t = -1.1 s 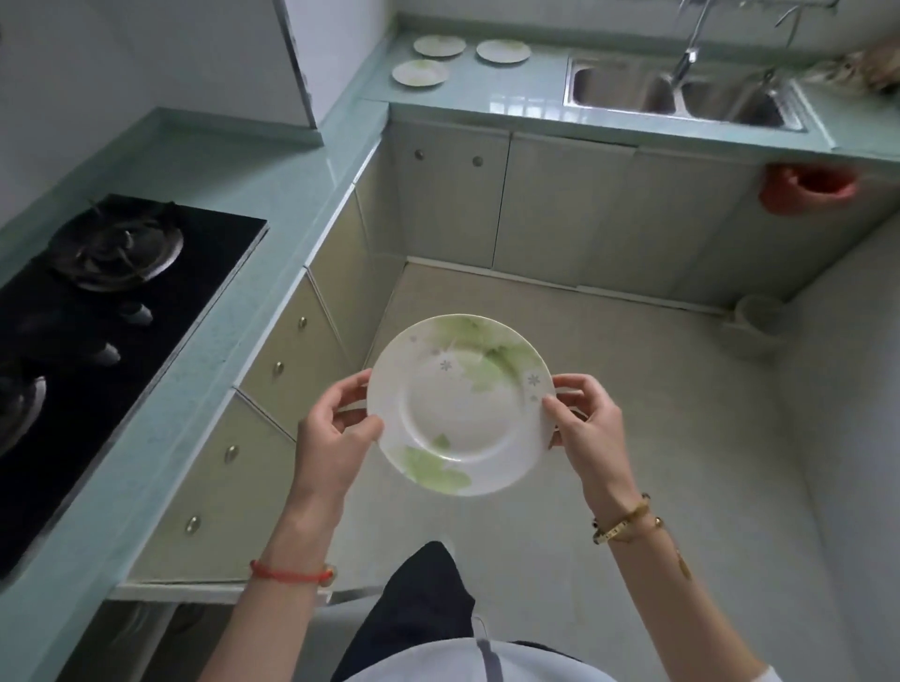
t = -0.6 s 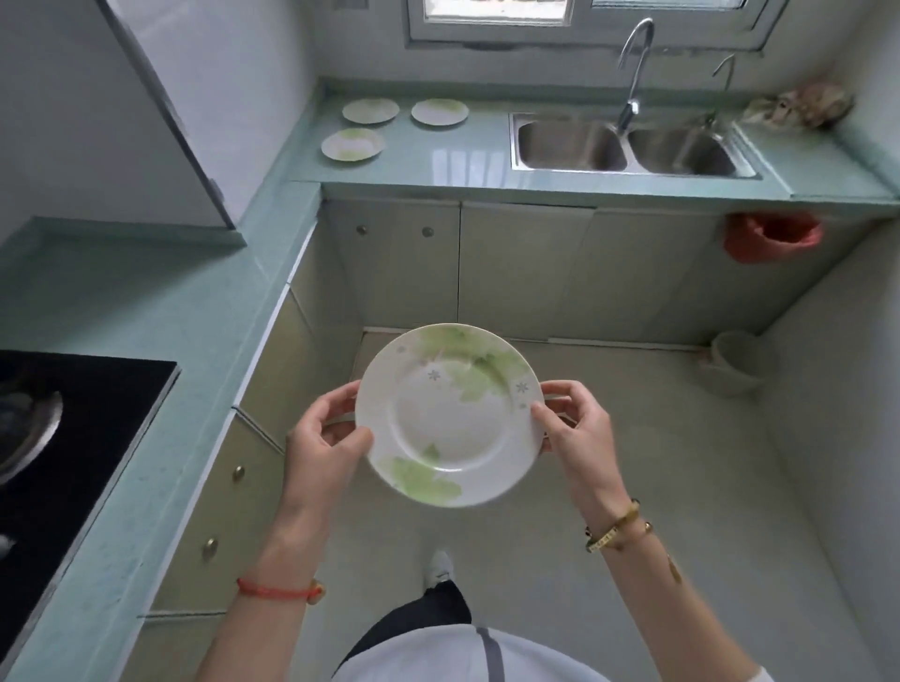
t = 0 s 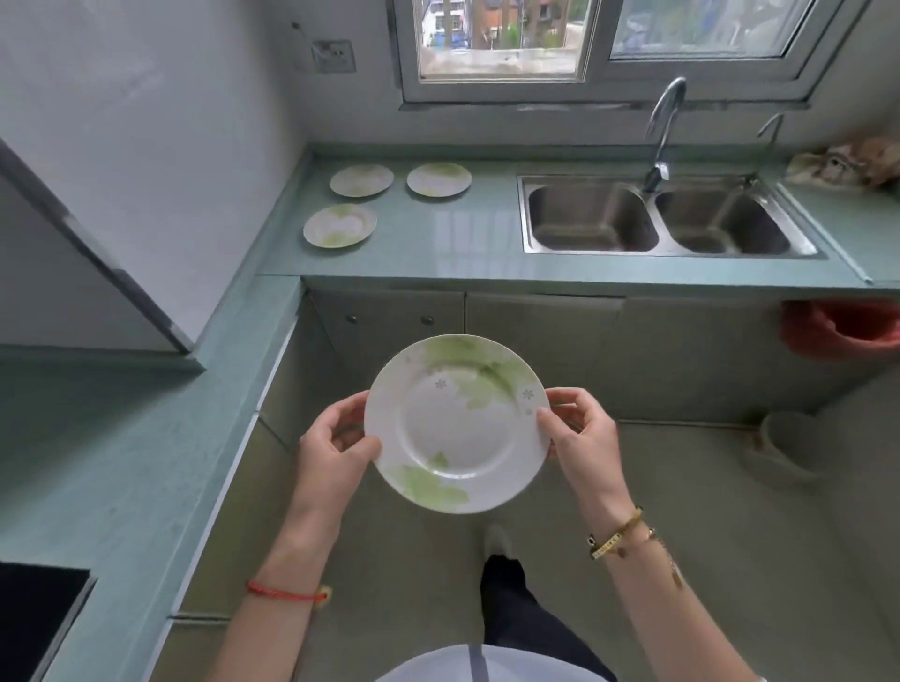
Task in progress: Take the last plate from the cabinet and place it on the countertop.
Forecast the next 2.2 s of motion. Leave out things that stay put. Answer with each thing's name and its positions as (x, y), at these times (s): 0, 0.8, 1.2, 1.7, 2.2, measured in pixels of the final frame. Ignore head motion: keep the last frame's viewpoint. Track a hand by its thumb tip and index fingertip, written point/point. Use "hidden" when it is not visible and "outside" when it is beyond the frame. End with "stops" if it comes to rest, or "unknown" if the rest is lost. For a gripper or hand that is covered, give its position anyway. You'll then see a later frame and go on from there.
white plate with green floral pattern: (457, 423) (432, 218) (419, 205) (423, 214) (425, 219)
left hand: (375, 447)/(377, 396) (390, 233)/(385, 209) (384, 212)/(383, 199) (390, 217)/(396, 212) (394, 219)/(398, 214)
right hand: (541, 413)/(540, 401) (478, 206)/(478, 205) (458, 198)/(460, 199) (460, 212)/(460, 211) (460, 218)/(462, 219)

